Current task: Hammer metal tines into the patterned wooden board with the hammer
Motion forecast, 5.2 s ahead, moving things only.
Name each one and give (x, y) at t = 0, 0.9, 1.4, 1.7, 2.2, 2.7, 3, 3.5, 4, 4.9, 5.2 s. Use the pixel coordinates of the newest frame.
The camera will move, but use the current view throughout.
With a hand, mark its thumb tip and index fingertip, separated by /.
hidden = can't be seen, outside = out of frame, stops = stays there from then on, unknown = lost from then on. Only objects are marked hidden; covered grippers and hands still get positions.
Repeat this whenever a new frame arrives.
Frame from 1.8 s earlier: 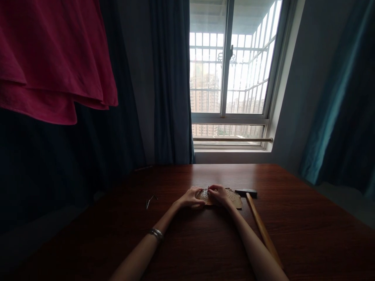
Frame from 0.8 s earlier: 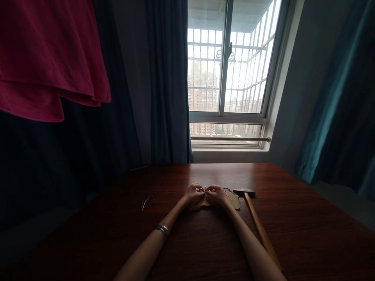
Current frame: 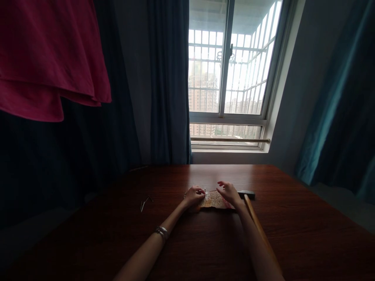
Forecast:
wooden-handled hammer: (254, 215) (258, 210) (236, 202) (223, 203) stops
right hand: (217, 188)/(217, 184) (257, 218)/(258, 214) (237, 202)/(236, 206) (221, 200)/(222, 205) (220, 202)/(219, 204) (219, 202)/(218, 205) (219, 203)/(217, 206) (220, 201)/(216, 198) (218, 202)/(217, 203) stops

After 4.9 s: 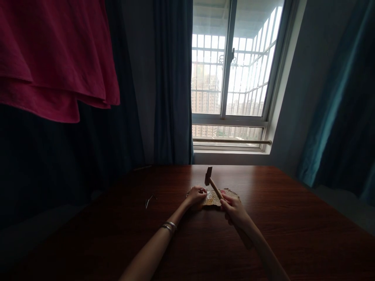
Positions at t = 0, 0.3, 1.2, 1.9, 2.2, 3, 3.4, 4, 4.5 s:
wooden-handled hammer: (223, 201) (223, 200) (222, 201) (221, 201) (221, 201) (222, 201) (221, 203) (222, 203) (237, 205)

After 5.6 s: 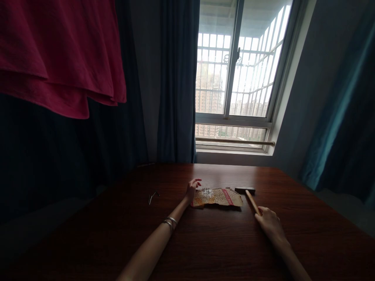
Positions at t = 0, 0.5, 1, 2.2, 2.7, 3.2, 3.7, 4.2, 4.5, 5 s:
thin metal nail: hidden hidden hidden (149, 198) (166, 184) (212, 205) (208, 203) (216, 185) (212, 189) (212, 191)
left hand: (197, 183)/(202, 181) (191, 180)/(194, 178) (163, 176)/(164, 178) (153, 201)/(149, 197) (170, 183)/(168, 185) (211, 207)/(209, 211) (210, 204)/(209, 206) (203, 190)/(201, 179) (205, 199)/(205, 190) (209, 194)/(210, 191)
right hand: (258, 214)/(257, 208) (257, 215)/(257, 211) (258, 216)/(256, 214) (257, 216)/(257, 210) (252, 205)/(251, 200) (212, 208)/(209, 210) (209, 203)/(208, 204) (216, 184)/(215, 186) (213, 186)/(213, 188) (213, 189)/(211, 189)

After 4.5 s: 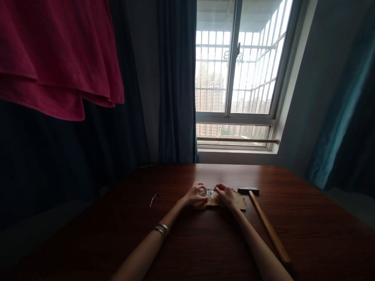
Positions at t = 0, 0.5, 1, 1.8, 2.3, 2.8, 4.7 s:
wooden-handled hammer: (260, 212) (260, 212) (260, 212) (260, 212) (260, 212) (261, 212) (233, 200)
left hand: (207, 200)/(207, 191) (211, 196)/(212, 192) stops
right hand: (215, 187)/(214, 188) (215, 190)/(213, 190) (215, 190)/(213, 190) (214, 190)/(212, 191) (214, 190)/(212, 190) (251, 192)/(254, 189) (223, 187)/(223, 191)

